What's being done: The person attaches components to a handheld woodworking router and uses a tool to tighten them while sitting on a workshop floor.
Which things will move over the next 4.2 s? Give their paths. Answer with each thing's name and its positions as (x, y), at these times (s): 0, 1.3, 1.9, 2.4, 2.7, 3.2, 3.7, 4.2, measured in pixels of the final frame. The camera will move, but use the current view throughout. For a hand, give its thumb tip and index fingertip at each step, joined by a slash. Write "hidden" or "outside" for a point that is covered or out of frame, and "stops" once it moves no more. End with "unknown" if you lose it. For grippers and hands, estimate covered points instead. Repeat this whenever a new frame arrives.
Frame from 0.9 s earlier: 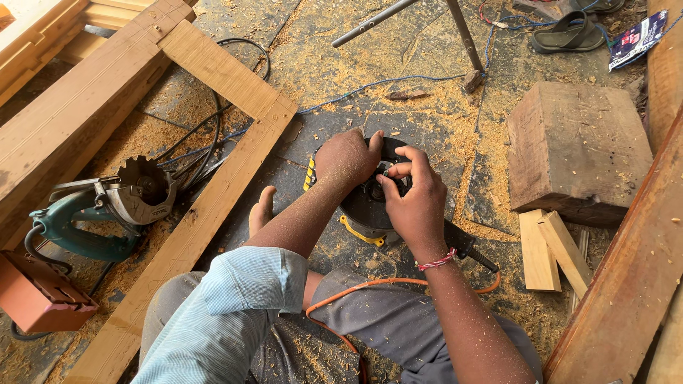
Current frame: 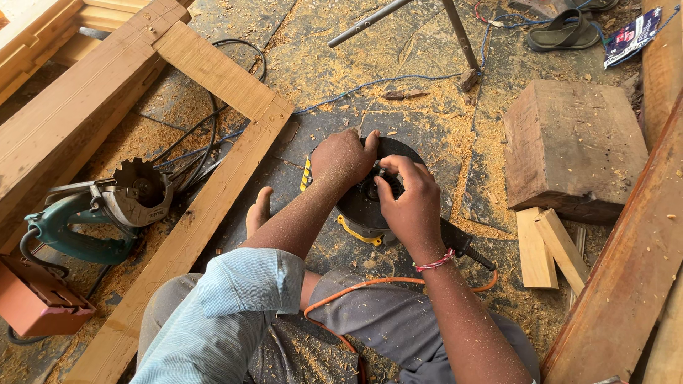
black and yellow handheld router: (372, 199) (377, 192) (375, 177) (376, 183) stops
small teal router bit: (381, 173) (380, 174) (373, 190) (382, 216) (383, 218) (380, 220) (387, 223) (403, 207)
left hand: (376, 133)/(354, 148) (379, 141)/(359, 151) (372, 143)/(360, 143) (367, 157)/(352, 151) (367, 159)/(351, 153) (365, 162)/(350, 156) (366, 163)/(351, 156) (365, 174)/(352, 161)
right hand: (378, 179)/(383, 164) (376, 181)/(385, 168) (373, 195)/(376, 184) (387, 226)/(385, 209) (387, 227)/(384, 210) (385, 222)/(384, 213) (391, 218)/(390, 210) (406, 205)/(406, 204)

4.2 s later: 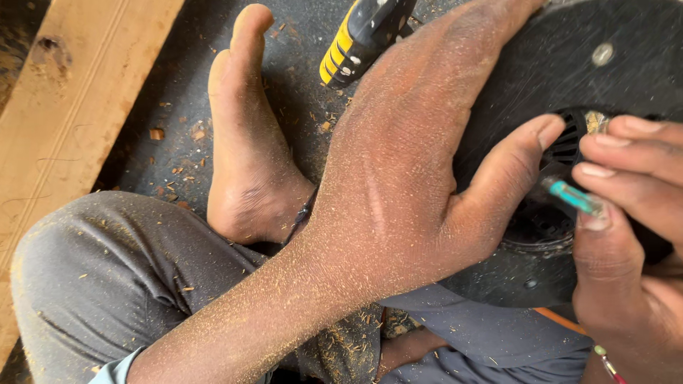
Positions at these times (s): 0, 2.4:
black and yellow handheld router: (555, 155) (578, 152)
small teal router bit: (572, 197) (617, 206)
right hand: (589, 201)/(586, 190) (629, 231)/(621, 227)

